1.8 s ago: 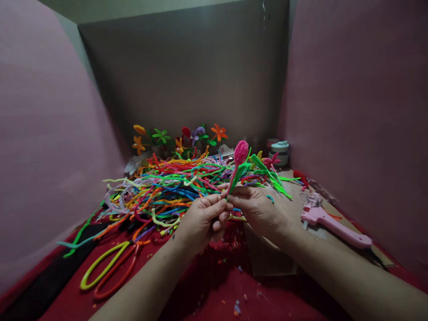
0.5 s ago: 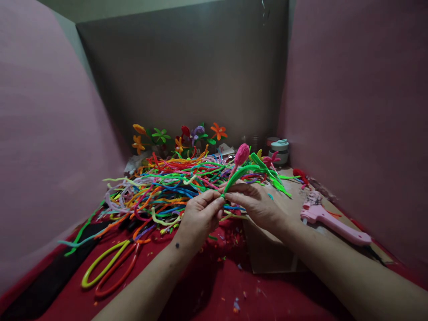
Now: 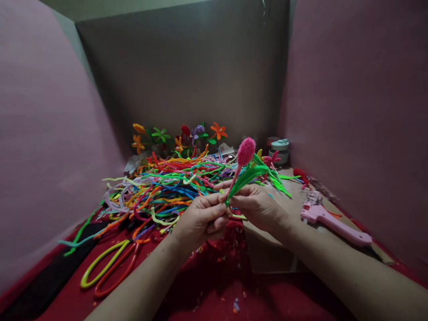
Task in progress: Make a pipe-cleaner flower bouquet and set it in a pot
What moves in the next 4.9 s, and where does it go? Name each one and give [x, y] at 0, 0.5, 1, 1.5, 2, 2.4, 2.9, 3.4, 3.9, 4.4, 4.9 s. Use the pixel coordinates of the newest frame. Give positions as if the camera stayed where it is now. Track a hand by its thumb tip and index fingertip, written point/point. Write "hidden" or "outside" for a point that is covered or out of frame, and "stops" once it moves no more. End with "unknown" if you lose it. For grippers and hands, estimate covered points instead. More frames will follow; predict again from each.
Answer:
left hand: [228, 204]/[229, 209] [223, 204]/[227, 208] [226, 199]/[221, 211] [227, 202]/[229, 202] [226, 204]/[229, 208] [227, 203]/[221, 216] [228, 204]/[228, 217] [226, 205]/[230, 207] [227, 200]/[227, 207] [227, 203]/[230, 210] [225, 201]/[226, 209]
right hand: [229, 199]/[221, 193] [227, 193]/[221, 191] [227, 197]/[220, 194] [228, 193]/[227, 194] [228, 196]/[230, 193] [227, 200]/[225, 196] [228, 197]/[225, 194] [224, 196]/[222, 195] [227, 197]/[226, 200] [228, 200]/[229, 200] [226, 195]/[226, 199]

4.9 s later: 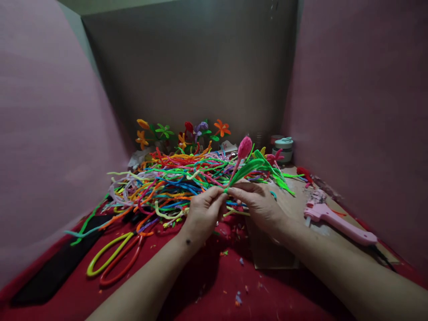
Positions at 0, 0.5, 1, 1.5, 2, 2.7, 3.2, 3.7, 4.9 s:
left hand: [229, 196]/[230, 205] [232, 196]/[231, 207] [233, 200]/[236, 204] [233, 197]/[232, 207] [233, 196]/[233, 208] [232, 197]/[235, 205] [228, 199]/[228, 209] [230, 202]/[232, 208] [227, 204]/[229, 216]
right hand: [230, 190]/[230, 194] [233, 192]/[233, 190] [231, 191]/[233, 194] [231, 192]/[234, 192] [230, 191]/[231, 194] [231, 194]/[234, 193] [227, 198]/[225, 197] [226, 195]/[226, 197] [225, 199]/[229, 197]

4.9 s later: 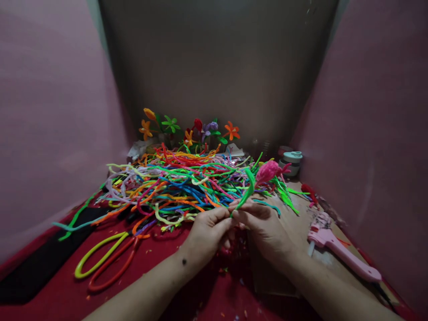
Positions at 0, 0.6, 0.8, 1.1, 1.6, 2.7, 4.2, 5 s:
left hand: [236, 219]/[236, 233] [237, 223]/[241, 237] [239, 219]/[244, 229] [235, 219]/[238, 221] [235, 213]/[236, 224] [237, 218]/[240, 230] [233, 218]/[238, 221] [235, 217]/[240, 227]
right hand: [237, 216]/[241, 214] [237, 221]/[237, 214] [237, 216]/[231, 212] [237, 212]/[235, 206] [236, 213]/[228, 210] [237, 216]/[233, 208] [235, 213]/[231, 207] [237, 215]/[234, 217]

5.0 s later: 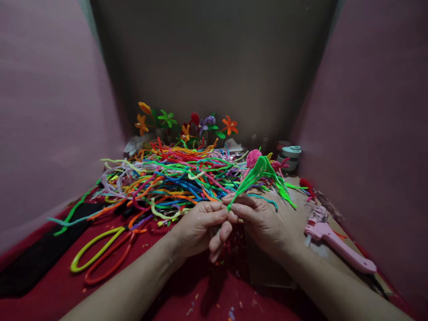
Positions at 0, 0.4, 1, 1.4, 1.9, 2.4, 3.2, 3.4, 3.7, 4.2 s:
pink pipe-cleaner tulip with green leaf: [245, 182] [247, 184] [247, 183] [246, 179] [247, 180] [227, 191] [225, 189] [224, 192] [224, 198] [226, 187]
left hand: [230, 212]/[235, 221] [229, 212]/[231, 218] [234, 211]/[235, 219] [232, 209]/[233, 217] [232, 210]/[235, 216] [232, 213]/[224, 216] [230, 211]/[232, 215] [229, 213]/[236, 213] [228, 215]/[237, 214] [232, 213]/[225, 203]
right hand: [232, 210]/[230, 211] [232, 205]/[228, 213] [231, 210]/[224, 203] [233, 206]/[230, 213] [233, 205]/[227, 209] [219, 220]/[224, 228] [219, 222]/[226, 239] [218, 229]/[219, 246] [227, 237]/[211, 243] [225, 224]/[222, 235]

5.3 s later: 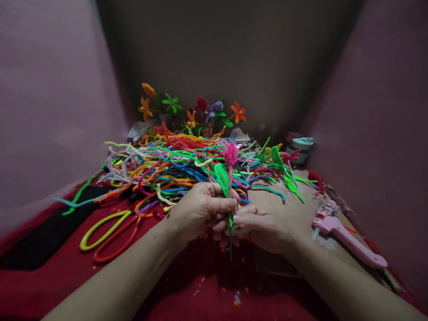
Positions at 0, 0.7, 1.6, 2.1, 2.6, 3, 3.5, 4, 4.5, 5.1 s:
small white spool: [237, 230] hidden [239, 232] [236, 235] [234, 237] [235, 238] [237, 239] hidden hidden [250, 224]
left hand: [240, 203]/[239, 202] [241, 203]/[232, 201] [237, 204]/[239, 203] [239, 200]/[233, 200] [234, 203]/[244, 192] [241, 205]/[235, 203] [234, 203]/[240, 203] [239, 199]/[231, 204] [237, 197]/[242, 201] [236, 199]/[247, 197]
right hand: [233, 219]/[221, 234] [229, 215]/[230, 230] [234, 221]/[220, 229] [232, 215]/[227, 228] [230, 223]/[217, 238] [228, 217]/[218, 229] [233, 229]/[216, 243] [229, 214]/[220, 225] [233, 214]/[238, 238] [239, 207]/[232, 232]

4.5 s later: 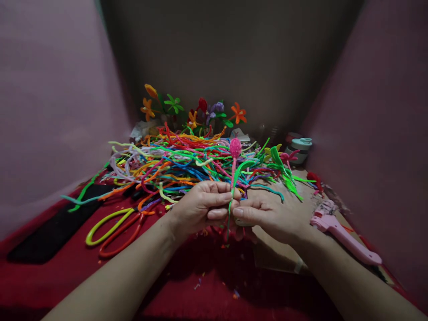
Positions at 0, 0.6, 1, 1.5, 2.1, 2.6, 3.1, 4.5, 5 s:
pink pipe-cleaner tulip with green leaf: [233, 179] [235, 182] [235, 192] [233, 189] [235, 189] [234, 191] [235, 192] [236, 191] [231, 196]
scissors with red and yellow handles: [128, 221] [128, 221] [128, 221] [128, 221] [128, 221] [122, 234] [80, 276] [218, 270] [170, 265]
left hand: [236, 195]/[242, 199] [235, 197]/[246, 195] [237, 198]/[234, 211] [240, 208]/[233, 217] [171, 200]/[171, 200] [119, 236]/[123, 231] [116, 270]/[110, 239] [235, 275]/[236, 273] [186, 264]/[180, 267]
right hand: [233, 211]/[238, 235] [239, 205]/[232, 229] [240, 216]/[237, 229] [235, 207]/[234, 229] [241, 216]/[239, 231] [238, 214]/[237, 231] [238, 216]/[237, 228] [239, 219]/[236, 230] [244, 214]/[240, 223]

